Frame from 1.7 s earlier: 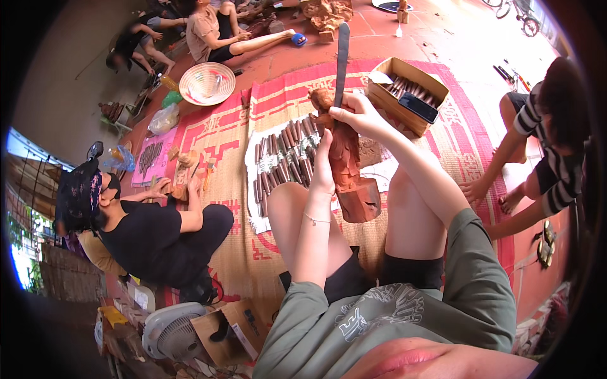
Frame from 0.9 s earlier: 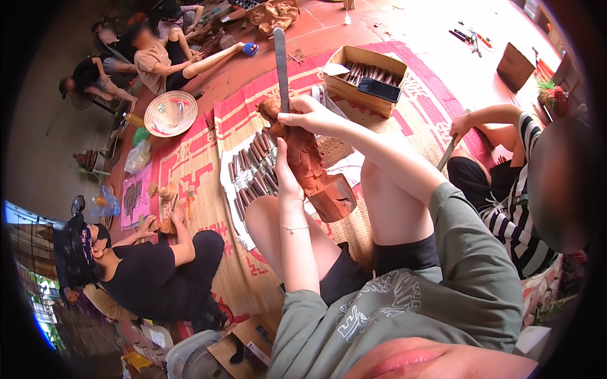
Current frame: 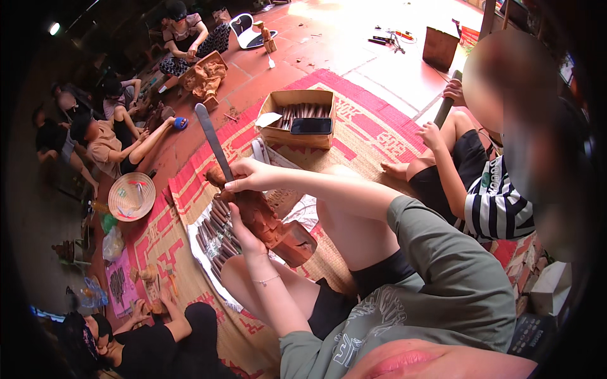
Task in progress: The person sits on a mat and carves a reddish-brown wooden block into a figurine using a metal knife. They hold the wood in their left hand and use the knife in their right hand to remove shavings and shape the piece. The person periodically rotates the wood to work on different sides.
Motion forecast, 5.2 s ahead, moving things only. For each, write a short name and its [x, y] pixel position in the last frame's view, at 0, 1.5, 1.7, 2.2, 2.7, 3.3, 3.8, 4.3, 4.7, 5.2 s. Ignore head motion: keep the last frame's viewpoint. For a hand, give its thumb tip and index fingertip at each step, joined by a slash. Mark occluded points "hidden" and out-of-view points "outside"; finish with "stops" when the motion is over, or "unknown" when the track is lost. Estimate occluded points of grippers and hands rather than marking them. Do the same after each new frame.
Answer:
reddish-brown wooden figurine: [260, 217] [263, 214] [266, 215] [268, 213] [265, 213] [271, 211] stops
long flat metal carving knife: [214, 143] [226, 133] [223, 138] [226, 132] [222, 131] [222, 138] [235, 132] [228, 135] [229, 134] [235, 129]
left hand: [230, 204]/[242, 190] [236, 200]/[252, 186] [237, 201]/[254, 186] [234, 200]/[249, 187] [233, 198]/[245, 185] [242, 197]/[256, 183] [241, 197]/[257, 181] stops
right hand: [227, 191]/[229, 188] [230, 180]/[231, 179] [233, 182]/[236, 181] [228, 183]/[234, 180] [229, 180]/[237, 178] [237, 181]/[240, 179] [239, 172]/[237, 174] stops

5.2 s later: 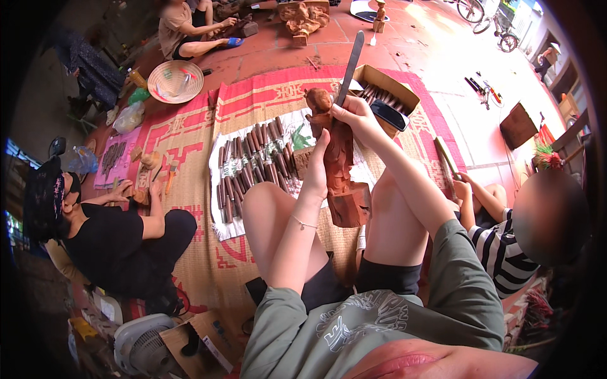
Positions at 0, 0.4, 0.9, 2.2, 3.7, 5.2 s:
reddish-brown wooden figurine: [339, 159] [340, 159] [332, 162] [336, 160] [308, 169] [314, 166]
long flat metal carving knife: [350, 70] [350, 70] [338, 71] [342, 68] [304, 75] [314, 69]
left hand: [324, 131]/[341, 125] [326, 131]/[342, 127] [318, 131]/[333, 127] [321, 130]/[337, 125] [287, 140]/[304, 131] [298, 138]/[316, 131]
right hand: [329, 108]/[327, 110] [330, 106]/[327, 113] [323, 111]/[321, 111] [325, 109]/[323, 112] [293, 117]/[291, 119] [300, 117]/[301, 119]

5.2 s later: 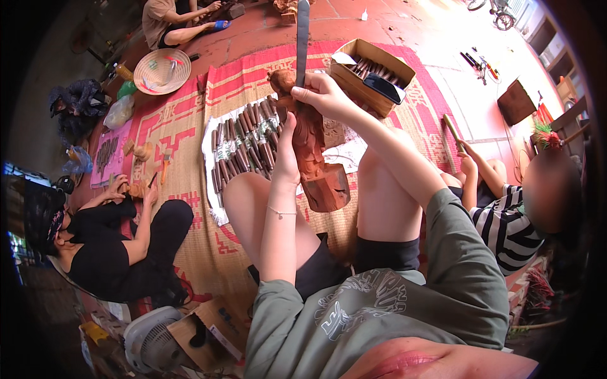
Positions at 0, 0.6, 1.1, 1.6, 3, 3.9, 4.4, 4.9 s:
left hand: [289, 114]/[308, 106] [288, 113]/[309, 105] [290, 115]/[310, 106] [293, 114]/[313, 108] [292, 110]/[308, 105] [301, 104]/[312, 101] [293, 106]/[301, 103] [295, 107]/[313, 100]
right hand: [290, 92]/[291, 95] [291, 90]/[298, 95] [294, 91]/[292, 94] [295, 91]/[295, 92] [291, 90]/[293, 93] [302, 84]/[303, 89] [295, 85]/[297, 91] [299, 85]/[296, 87]

